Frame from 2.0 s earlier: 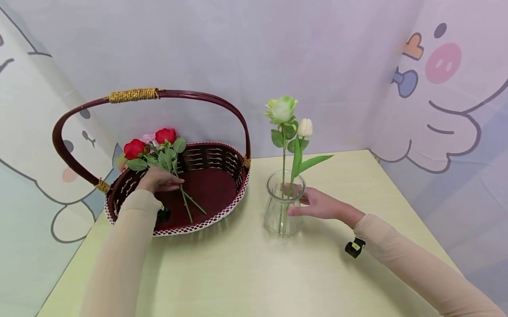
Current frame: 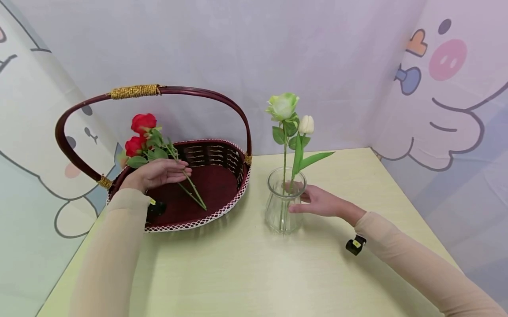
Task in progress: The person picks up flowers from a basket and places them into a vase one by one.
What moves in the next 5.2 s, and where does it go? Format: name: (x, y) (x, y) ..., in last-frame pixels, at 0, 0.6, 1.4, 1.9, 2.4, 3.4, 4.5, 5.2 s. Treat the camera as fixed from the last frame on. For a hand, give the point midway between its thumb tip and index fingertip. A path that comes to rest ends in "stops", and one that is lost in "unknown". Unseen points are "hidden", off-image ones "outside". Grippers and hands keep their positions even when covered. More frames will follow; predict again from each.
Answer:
red rose: (167, 153) (175, 155) (179, 153) (176, 152) (184, 147) (200, 141) (219, 142) (237, 138)
left hand: (182, 166) (191, 165) (196, 160) (195, 157) (206, 158) (222, 154) (256, 168) (270, 165)

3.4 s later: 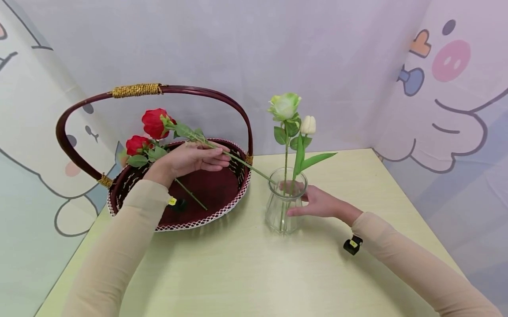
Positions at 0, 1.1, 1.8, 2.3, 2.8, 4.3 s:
red rose: (202, 141) (221, 142) (238, 138) (252, 138) (266, 139) (275, 150)
left hand: (223, 154) (258, 168) (271, 165) (276, 172) (282, 175) (277, 172)

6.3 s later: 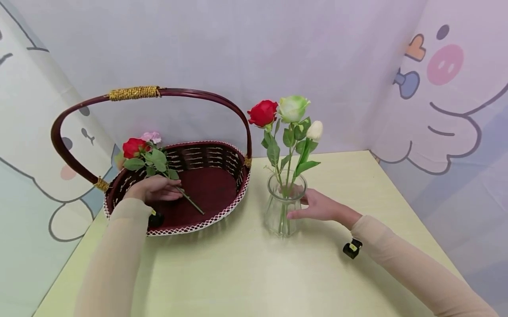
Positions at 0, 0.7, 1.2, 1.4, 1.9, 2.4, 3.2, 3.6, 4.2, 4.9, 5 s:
left hand: (177, 185) (178, 186) (179, 188) (179, 188) (176, 191) (172, 195) (172, 197) (173, 188) (174, 180) (174, 171) (175, 172)

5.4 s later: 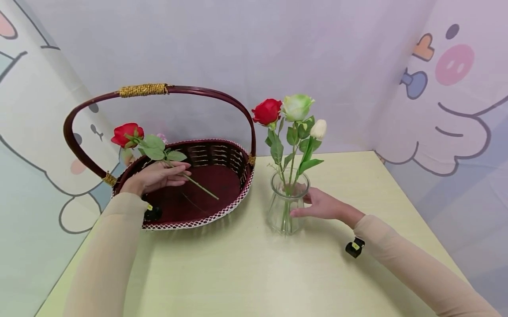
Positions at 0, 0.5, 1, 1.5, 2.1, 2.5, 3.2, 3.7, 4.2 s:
red rose: (164, 158) (172, 157) (174, 156) (174, 153) (170, 149) (173, 145) (189, 140) (202, 140) (218, 144)
left hand: (183, 168) (194, 168) (198, 170) (199, 170) (195, 164) (199, 160) (218, 160) (233, 158) (251, 167)

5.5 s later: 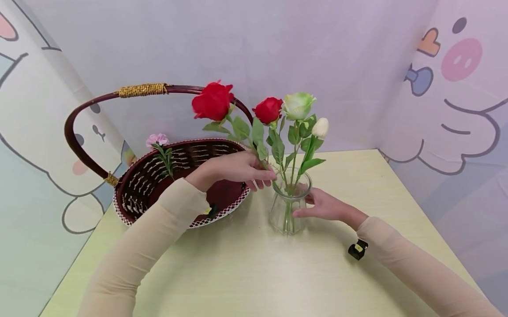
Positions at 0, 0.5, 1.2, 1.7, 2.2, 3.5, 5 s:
red rose: (253, 144) (265, 144) (278, 143) (284, 147) (285, 153) stops
left hand: (274, 182) (281, 178) (291, 181) (292, 185) (294, 181) (266, 174) (171, 162)

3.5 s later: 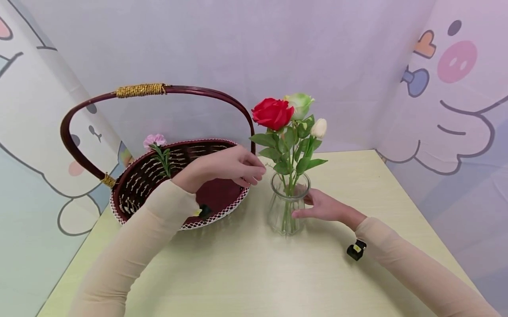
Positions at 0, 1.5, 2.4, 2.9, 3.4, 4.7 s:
pink carnation: (166, 166) (164, 164) (159, 168) (161, 168) (161, 167) (178, 161)
left hand: (265, 174) (169, 163) (176, 183) (178, 183) (182, 182) (186, 176)

